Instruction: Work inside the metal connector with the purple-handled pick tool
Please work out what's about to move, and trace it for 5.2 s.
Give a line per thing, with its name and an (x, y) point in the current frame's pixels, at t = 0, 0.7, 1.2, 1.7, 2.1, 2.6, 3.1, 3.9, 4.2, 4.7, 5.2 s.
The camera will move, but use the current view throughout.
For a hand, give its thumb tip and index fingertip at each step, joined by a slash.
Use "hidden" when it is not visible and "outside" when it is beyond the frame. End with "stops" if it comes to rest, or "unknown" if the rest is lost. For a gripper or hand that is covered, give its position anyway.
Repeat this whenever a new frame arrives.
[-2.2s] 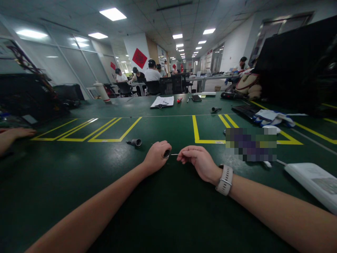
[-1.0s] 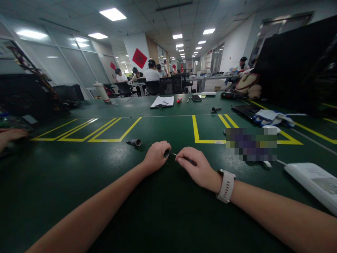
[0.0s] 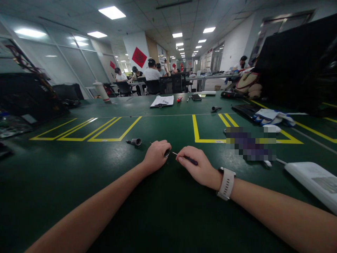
purple-handled pick tool: (186, 157) (178, 152) (179, 153) (178, 153) (178, 152) (177, 152) (176, 154) (185, 145) (185, 145) (193, 143) (244, 139)
left hand: (168, 152)/(168, 155) (167, 153)/(169, 155) (167, 152)/(168, 154) (167, 152)/(168, 154) (168, 152)/(170, 156) (169, 153)/(170, 156) (168, 152)/(169, 156) (178, 159)/(173, 157) (179, 160)/(175, 163) (143, 161)/(142, 164) (139, 155)/(139, 157)
right hand: (180, 158)/(176, 164) (185, 150)/(181, 154) (182, 154)/(178, 159) (181, 155)/(177, 159) (183, 151)/(180, 154) (183, 150)/(181, 153) (184, 152)/(181, 154) (190, 144)/(189, 147) (190, 143)/(189, 147) (186, 144)/(185, 144) (240, 141)/(239, 138)

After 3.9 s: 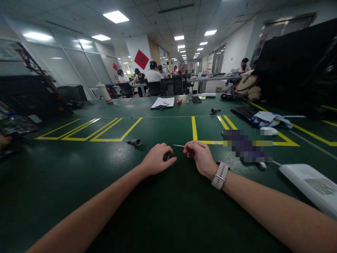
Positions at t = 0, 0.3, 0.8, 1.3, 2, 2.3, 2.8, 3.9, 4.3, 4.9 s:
purple-handled pick tool: (182, 146) (183, 146) (190, 144) (240, 140) hidden hidden hidden (184, 171) (192, 155) (198, 172)
metal connector: (166, 156) hidden hidden hidden hidden hidden hidden (124, 158) stops
metal connector: (215, 111) (215, 111) (215, 111) (215, 111) (213, 109) (210, 111) hidden (170, 187) (171, 165) (172, 160)
left hand: (176, 159)/(171, 157) (176, 160)/(173, 163) (142, 160)/(141, 163) (139, 155)/(139, 157) (139, 157)/(140, 156) (140, 157)/(141, 154) (139, 157)/(142, 154) (172, 202)/(175, 170) (177, 175)/(175, 165) (181, 162)/(175, 162)
right hand: (187, 145)/(186, 148) (187, 144)/(186, 147) (182, 145)/(182, 145) (236, 142)/(235, 140) (211, 110)/(213, 109) (208, 110)/(211, 108) (206, 111)/(206, 107) (174, 182)/(176, 171) (201, 148)/(199, 158) (189, 169)/(187, 179)

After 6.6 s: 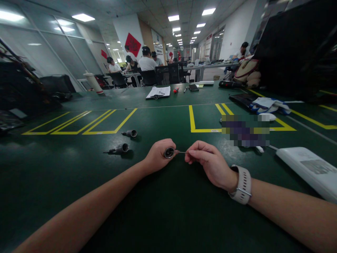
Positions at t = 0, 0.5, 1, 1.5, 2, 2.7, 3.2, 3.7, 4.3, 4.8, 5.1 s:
purple-handled pick tool: (186, 153) (188, 154) (195, 155) (184, 152) (194, 157) (193, 158) (184, 150) (181, 150) (207, 193) (174, 152) (176, 134)
metal connector: (168, 153) (169, 153) (168, 150) (167, 151) (169, 152) (168, 151) (168, 151) (166, 149) (160, 141) (157, 139) (157, 140)
left hand: (177, 151)/(172, 155) (174, 150)/(171, 154) (174, 148)/(170, 153) (177, 150)/(170, 153) (175, 149)/(171, 154) (174, 148)/(171, 153) (175, 151)/(172, 152) (169, 150)/(170, 152) (166, 142)/(164, 143) (163, 138)/(159, 136) (164, 139)/(161, 138)
right hand: (190, 152)/(189, 155) (187, 155)/(185, 159) (187, 156)/(184, 158) (188, 153)/(188, 155) (186, 158)/(184, 161) (186, 159)/(183, 161) (188, 149)/(188, 151) (186, 150)/(185, 152) (203, 220)/(199, 204) (174, 167)/(172, 161) (169, 136)/(167, 134)

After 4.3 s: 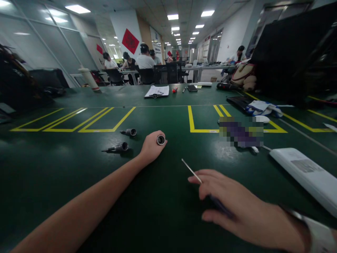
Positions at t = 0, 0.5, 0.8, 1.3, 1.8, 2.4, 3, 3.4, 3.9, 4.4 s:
purple-handled pick tool: (206, 190) (174, 151) (176, 133) (196, 156) (191, 163) (195, 158) (195, 152) (195, 157) (187, 150) (189, 153)
metal connector: (160, 140) (157, 138) (157, 139) (168, 149) (169, 151) stops
left hand: (166, 141)/(163, 142) (163, 138)/(159, 135) (164, 138)/(161, 138) (177, 149)/(172, 151) (178, 151)/(173, 153) (179, 152)/(173, 153) (175, 152)/(174, 154) (172, 151)/(173, 154) stops
right hand: (203, 215)/(199, 201) (174, 166)/(172, 160) (170, 135)/(167, 133) (187, 158)/(186, 161) (185, 166)/(183, 169) (185, 159)/(184, 164) (189, 151)/(188, 158) (187, 157)/(187, 162) (191, 146)/(191, 151) (189, 151)/(189, 157)

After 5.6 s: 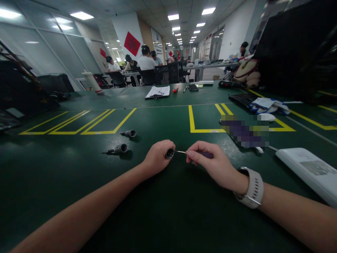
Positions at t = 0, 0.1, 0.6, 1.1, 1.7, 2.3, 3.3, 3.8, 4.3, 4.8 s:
purple-handled pick tool: (196, 154) (195, 157) (186, 152) (191, 150) (197, 148) (191, 148) (193, 159) (194, 159) (193, 162) (185, 150)
metal connector: (170, 154) (170, 154) (170, 153) (169, 152) (170, 154) (164, 145) (168, 152) stops
left hand: (171, 153)/(172, 155) (171, 153)/(173, 155) (170, 152)/(172, 154) (169, 151)/(171, 152) (177, 153)/(174, 154) (171, 144)/(167, 145) (176, 151)/(172, 152) (170, 153)/(172, 155) stops
right hand: (187, 154)/(187, 159) (186, 157)/(186, 162) (190, 148)/(190, 152) (193, 145)/(197, 152) (192, 146)/(195, 152) (188, 146)/(187, 149) (183, 157)/(180, 163) (184, 158)/(182, 165) (185, 159)/(183, 167) (191, 145)/(187, 152)

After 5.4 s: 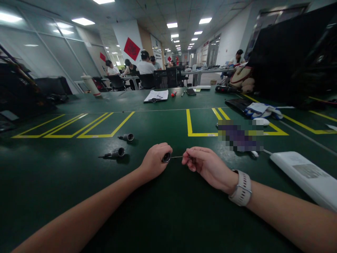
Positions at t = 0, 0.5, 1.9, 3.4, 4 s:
purple-handled pick tool: (182, 157) (190, 163) (194, 154) (192, 148) (171, 186)
metal connector: (166, 157) (168, 159) (169, 155) (161, 150) (149, 161)
left hand: (166, 157)/(169, 159) (168, 157)/(169, 160) (169, 154)/(171, 157) (173, 152)/(166, 150) (144, 168)/(156, 160)
right hand: (187, 150)/(185, 157) (180, 164)/(179, 171) (183, 154)/(183, 161) (187, 150)/(183, 146) (170, 197)/(161, 191)

